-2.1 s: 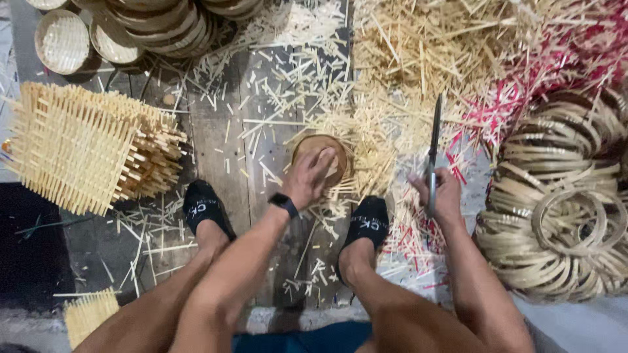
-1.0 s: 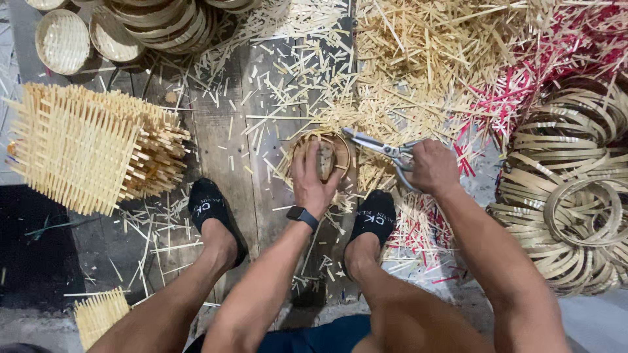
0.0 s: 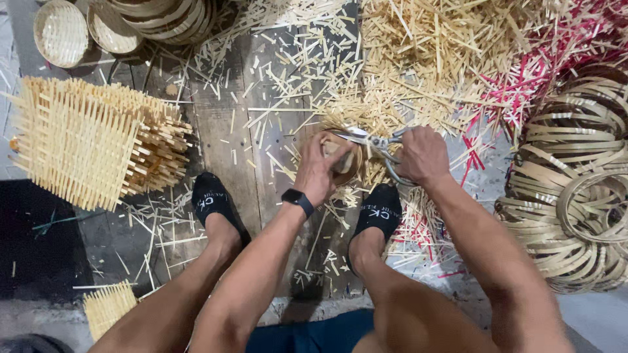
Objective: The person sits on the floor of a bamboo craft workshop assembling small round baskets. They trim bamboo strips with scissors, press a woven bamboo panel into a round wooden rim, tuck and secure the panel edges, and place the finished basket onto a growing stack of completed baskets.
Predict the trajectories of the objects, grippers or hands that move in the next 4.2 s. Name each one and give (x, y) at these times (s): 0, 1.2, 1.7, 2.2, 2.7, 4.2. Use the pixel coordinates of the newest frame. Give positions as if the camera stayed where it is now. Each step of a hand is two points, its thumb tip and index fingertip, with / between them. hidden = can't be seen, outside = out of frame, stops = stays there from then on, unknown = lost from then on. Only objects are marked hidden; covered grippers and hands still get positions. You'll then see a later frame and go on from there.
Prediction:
large metal scissors: (376, 143) (374, 146) (383, 145) (428, 126) stops
round wooden mold with block handle: (333, 155) (327, 158) (329, 160) (332, 169) (337, 169) (376, 153)
small round bamboo basket: (331, 157) (327, 158) (329, 160) (330, 167) (337, 170) outside
left hand: (332, 173)/(350, 145) (331, 180)/(333, 143) (320, 180)/(342, 154) (324, 142)/(323, 136) (319, 143)/(320, 141) (216, 36)/(247, 36)
right hand: (399, 154)/(412, 142) (384, 159)/(408, 145) (394, 159)/(413, 152) (378, 160)/(384, 148) (360, 163)/(360, 167) (400, 156)/(382, 148)

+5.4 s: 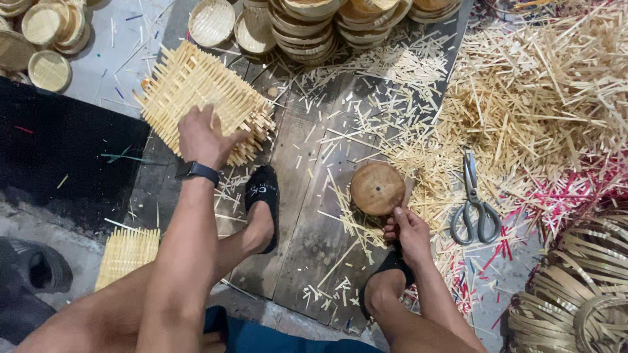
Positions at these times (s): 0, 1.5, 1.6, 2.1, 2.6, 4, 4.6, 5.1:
woven bamboo panel: (196, 98) (381, 209) (388, 206) stops
thin bamboo rim ring: hidden hidden hidden outside (592, 321) (392, 183) (401, 184) (401, 188)
left hand: (232, 131)/(215, 119) (327, 191)/(319, 175) (319, 184)/(306, 166) (312, 178)/(302, 161) (449, 252)/(457, 232) (358, 136)/(372, 150) (388, 164)/(375, 181) (376, 152)/(378, 163)
right hand: (398, 210)/(390, 215) (406, 221)/(421, 214) (466, 247)/(478, 240) (589, 320)/(596, 333) (600, 312)/(589, 308) (456, 171)/(431, 178) (430, 180)/(427, 210) (446, 178)/(434, 203)

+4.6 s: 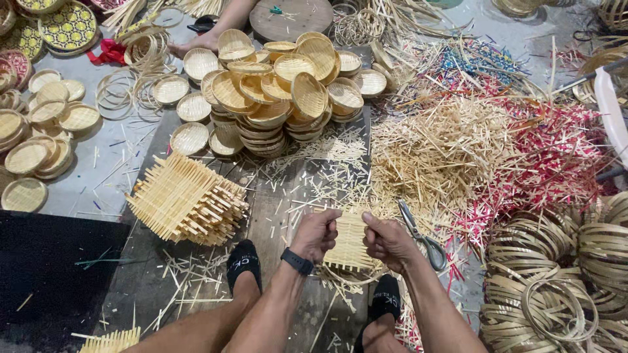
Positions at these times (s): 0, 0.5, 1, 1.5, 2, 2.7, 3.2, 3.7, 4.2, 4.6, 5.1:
round wooden mold with block handle: hidden hidden hidden hidden hidden hidden hidden hidden hidden (344, 237) (338, 251)
thin bamboo rim ring: (350, 222) (353, 228) (343, 244) (338, 250) (337, 250) (338, 252) (343, 256) (342, 255) (343, 260) (342, 236) (339, 249)
left hand: (338, 210)/(332, 223) (328, 206)/(332, 214) (321, 235)/(318, 233) (316, 242)/(313, 239) (315, 247)/(310, 242) (320, 240)/(313, 241) (348, 229)/(348, 228) (347, 228)/(345, 229) (344, 231)/(340, 234) (339, 257)/(345, 252) (347, 265)/(343, 238)
right hand: (368, 214)/(373, 237) (379, 213)/(378, 233) (366, 245)/(368, 245) (361, 250)/(364, 246) (361, 247)/(364, 245) (359, 251)/(361, 250) (334, 277)/(334, 291) (354, 262)/(356, 268) (356, 245)/(359, 253) (445, 260)/(450, 259) (415, 274)/(430, 264)

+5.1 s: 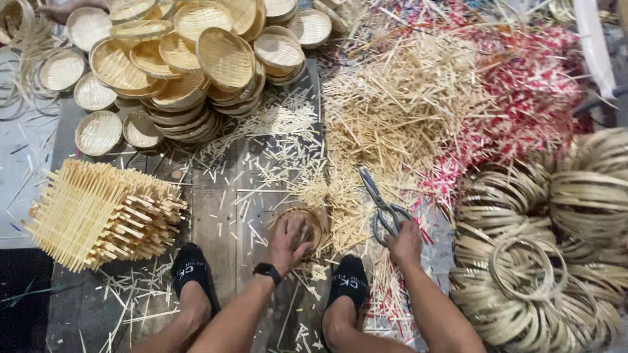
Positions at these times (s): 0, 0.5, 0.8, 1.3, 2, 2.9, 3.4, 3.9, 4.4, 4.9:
large metal scissors: (383, 206) (378, 226) (355, 240) (351, 232) (347, 228) (348, 226) (348, 225) (341, 223) stops
left hand: (309, 244)/(301, 216) (310, 233)/(314, 208) (310, 237)/(295, 210) (311, 239)/(298, 210) (301, 249)/(311, 217) (310, 254)/(317, 228) (313, 244)/(297, 217) (306, 250)/(312, 224) (311, 252)/(314, 231) (306, 250)/(306, 226)
right hand: (386, 236)/(400, 223) (377, 256)/(385, 250) (359, 257)/(373, 247) (360, 246)/(371, 235) (363, 238)/(371, 229) (365, 239)/(373, 232) (361, 238)/(372, 228) (354, 238)/(367, 225) (352, 237)/(365, 226) (358, 234)/(365, 224)

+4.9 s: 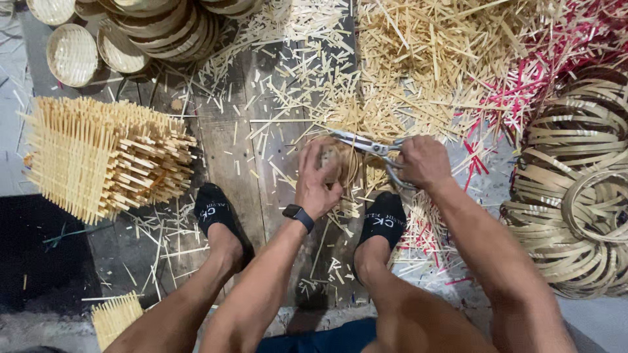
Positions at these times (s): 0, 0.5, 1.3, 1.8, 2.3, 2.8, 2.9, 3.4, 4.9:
large metal scissors: (378, 149) (382, 150) (435, 129) stops
round wooden mold with block handle: (330, 162) (330, 163) (337, 184) (330, 174) (332, 168) (346, 176) (354, 177) (360, 180) (328, 147)
woven bamboo panel: (330, 163) (330, 163) (339, 180) (330, 177) (333, 170) (336, 166) (340, 167) (334, 166) hidden
thin bamboo rim ring: (330, 163) (330, 163) (339, 180) (330, 177) (333, 170) (336, 166) (340, 167) (334, 166) hidden
woven bamboo panel: (71, 159) (71, 159) (71, 159) (71, 159) (71, 159) (71, 159) (71, 159) (71, 159) (63, 132)
left hand: (337, 183)/(338, 156) (340, 179)/(325, 142) (336, 152)/(335, 147) (310, 180)/(313, 179) (320, 183)/(322, 177) (327, 177)/(324, 166) (335, 167)/(331, 161) (316, 145)/(324, 151) (125, 143)/(70, 128)
right hand: (397, 160)/(406, 148) (396, 164)/(410, 153) (356, 170)/(360, 171) (354, 178)/(358, 185) (355, 182)/(356, 183) (355, 177)/(363, 167) (350, 183)/(362, 167) (350, 185)/(359, 169) (353, 164)/(350, 178)

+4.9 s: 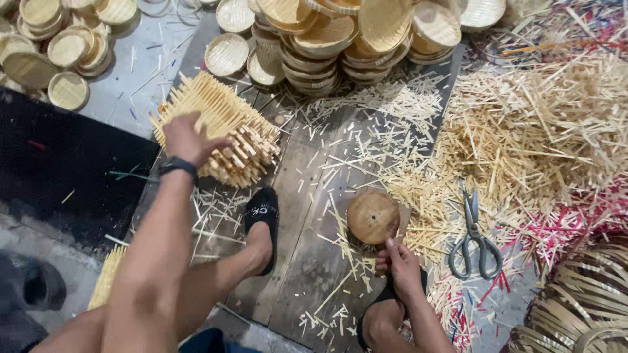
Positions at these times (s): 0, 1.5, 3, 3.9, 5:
woven bamboo panel: (199, 116) (184, 126) (379, 226) (384, 240) (384, 240)
left hand: (229, 141)/(199, 114) (156, 135)/(154, 146) (342, 220)/(330, 209) (337, 254)/(336, 256) (386, 277)/(386, 276)
right hand: (391, 241)/(382, 251) (388, 241)/(380, 250) (390, 238)/(392, 233) (445, 271)/(455, 268) outside

